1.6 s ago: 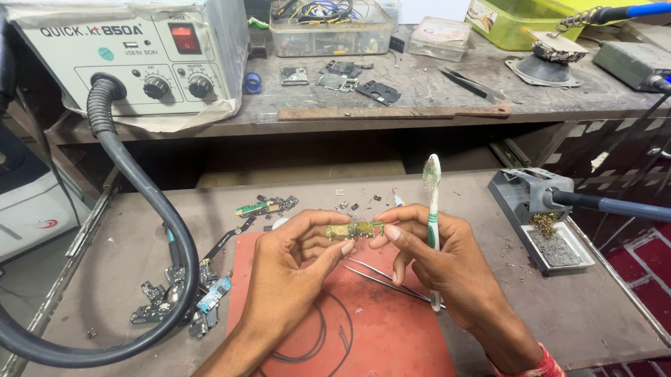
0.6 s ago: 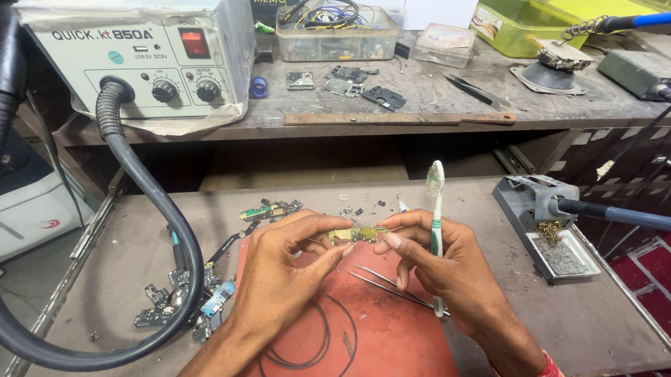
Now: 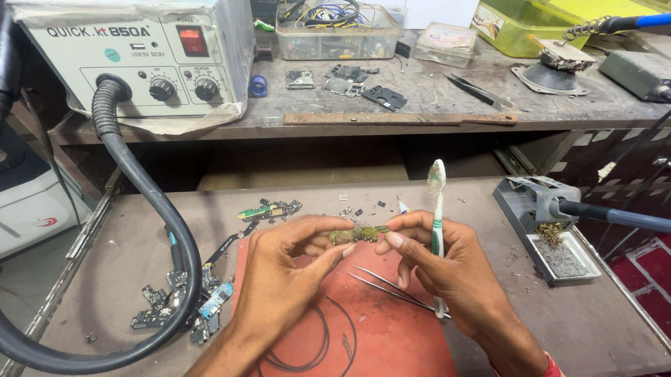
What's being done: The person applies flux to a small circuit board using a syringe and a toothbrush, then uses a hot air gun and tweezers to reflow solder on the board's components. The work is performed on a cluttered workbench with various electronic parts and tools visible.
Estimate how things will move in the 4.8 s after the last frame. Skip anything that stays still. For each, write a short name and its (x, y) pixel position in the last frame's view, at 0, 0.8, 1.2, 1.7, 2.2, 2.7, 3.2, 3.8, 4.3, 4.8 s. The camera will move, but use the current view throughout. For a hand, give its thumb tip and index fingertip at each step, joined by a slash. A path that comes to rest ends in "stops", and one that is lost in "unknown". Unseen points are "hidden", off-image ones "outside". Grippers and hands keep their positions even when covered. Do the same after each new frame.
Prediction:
small green and gold circuit board: (359, 235) (360, 232) (360, 233) (359, 231) (361, 231) (359, 221) (358, 216) (361, 214) (360, 199) (358, 158)
white and green toothbrush: (437, 235) (436, 235) (440, 235) (415, 235) (407, 246) (401, 263) (400, 263) (408, 273) (408, 266) (408, 266)
left hand: (349, 250)/(350, 224) (344, 249)/(349, 220) (345, 250)/(350, 222) (343, 249)/(348, 223) (342, 249)/(349, 221) (340, 237)/(345, 210) (342, 232)/(347, 203) (347, 230)/(348, 201) (347, 214)/(350, 185) (339, 168)/(337, 145)
right hand: (395, 239)/(386, 232) (394, 233)/(387, 243) (395, 230)/(389, 241) (412, 233)/(398, 215) (406, 257)/(392, 231) (399, 275)/(386, 249) (390, 275)/(386, 252) (382, 242)/(386, 197) (387, 216)/(385, 181) (383, 166)/(380, 143)

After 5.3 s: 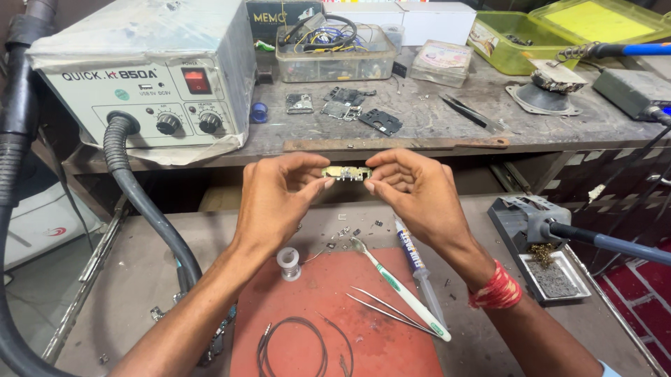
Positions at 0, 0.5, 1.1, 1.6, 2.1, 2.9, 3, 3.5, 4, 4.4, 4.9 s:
small green and gold circuit board: (347, 173) (344, 160) (339, 158) (336, 155) stops
left hand: (326, 180)/(324, 161) (325, 162)/(322, 153) (317, 163)/(316, 153) (316, 159)/(312, 154) (317, 157)/(311, 153) (316, 153)/(309, 152) (315, 153)/(310, 151) (315, 153)/(307, 153) (313, 154)/(304, 155) stops
right hand: (368, 183)/(368, 166) (365, 171)/(366, 156) (374, 160)/(385, 122) (374, 151)/(376, 128) (372, 148)/(376, 134) (372, 148)/(378, 133) (371, 148)/(377, 132) (370, 148)/(376, 132) (368, 149)/(375, 134) (371, 147)/(377, 133) (374, 148)/(376, 135)

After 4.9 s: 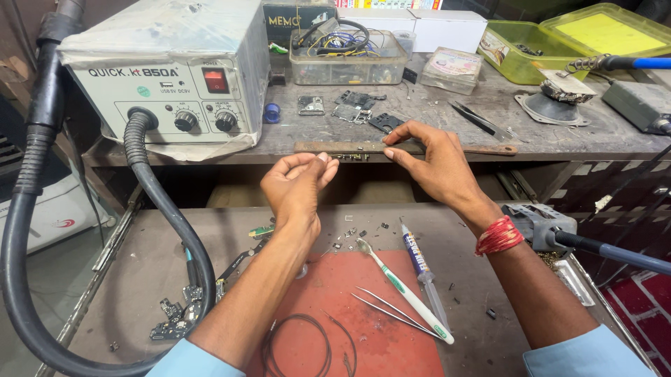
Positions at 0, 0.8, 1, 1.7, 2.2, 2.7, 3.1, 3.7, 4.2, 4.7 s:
left hand: (323, 156)/(313, 156) (329, 155)/(321, 157) (329, 156)/(320, 157) (322, 156)/(312, 158) (321, 155)/(313, 159) (334, 159)/(326, 163) (337, 158)/(329, 161) (338, 157)/(329, 160) (325, 169)/(322, 166) (361, 220)/(357, 213)
right hand: (388, 153)/(390, 141) (386, 155)/(388, 143) (386, 155)/(389, 142) (386, 157)/(389, 143) (387, 156)/(390, 143) (385, 156)/(389, 143) (386, 156)/(390, 142) (388, 156)/(392, 142) (389, 158)/(393, 140) (387, 187)/(393, 172)

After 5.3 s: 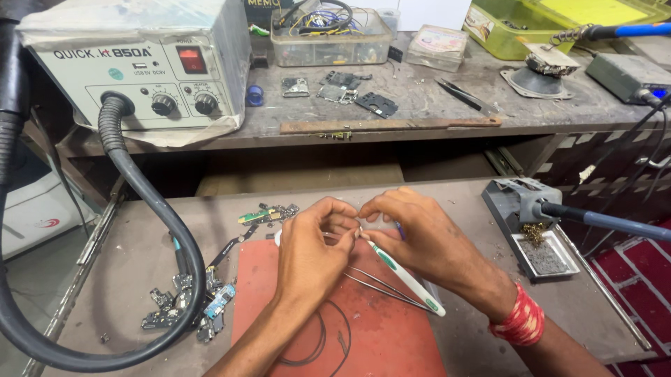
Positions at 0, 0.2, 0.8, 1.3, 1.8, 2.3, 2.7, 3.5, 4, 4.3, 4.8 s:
silver tweezers: (386, 288) (386, 288) (386, 288) (378, 255) (383, 258) (382, 254) (386, 228) (382, 157) (382, 154) stops
left hand: (352, 229)/(353, 213) (356, 250)/(358, 231) (361, 263)/(363, 236) (354, 258)/(363, 239) (350, 267)/(361, 247) (348, 259)/(363, 234) (346, 246)/(352, 221) (344, 195)/(344, 183) (337, 191)/(334, 185) (326, 188)/(327, 181) (321, 190)/(325, 175)
right hand: (365, 237)/(366, 213) (371, 258)/(371, 234) (376, 266)/(368, 234) (373, 279)/(375, 256) (377, 276)/(381, 261) (368, 266)/(366, 252) (366, 242)/(369, 234) (363, 176)/(358, 177) (366, 170)/(362, 169) (371, 164)/(366, 166) (375, 161)/(372, 163)

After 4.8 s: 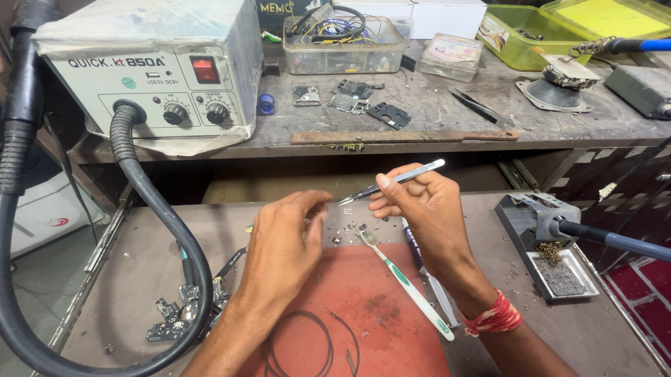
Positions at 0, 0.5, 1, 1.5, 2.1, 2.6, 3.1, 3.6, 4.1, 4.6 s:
silver tweezers: (391, 181) (388, 183) (397, 177) (394, 177) (429, 136) (417, 127) stops
left hand: (324, 212)/(328, 195) (334, 217)/(334, 210) (340, 222)/(330, 193) (339, 217)/(336, 213) (343, 232)/(340, 230) (344, 215)/(342, 211) (336, 206)/(337, 200) stops
right hand: (384, 180)/(380, 182) (373, 186)/(372, 185) (384, 179)/(381, 176) (377, 186)/(377, 180) (420, 137)/(419, 126) (410, 127)/(409, 120) stops

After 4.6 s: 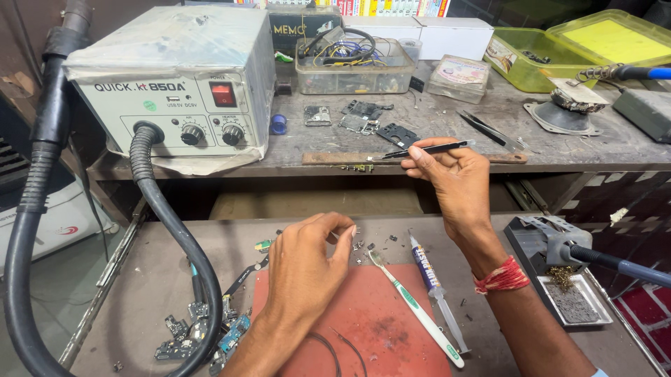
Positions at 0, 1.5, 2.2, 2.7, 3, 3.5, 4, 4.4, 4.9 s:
silver tweezers: (424, 150) (421, 152) (406, 156) stops
tiny silver connector: (370, 158) (368, 160) (358, 165) stops
left hand: (349, 233)/(348, 228) (347, 237)/(348, 233) (353, 250)/(352, 248) stops
right hand: (415, 151)/(414, 145) (414, 154)/(414, 146) (397, 157)/(394, 149) stops

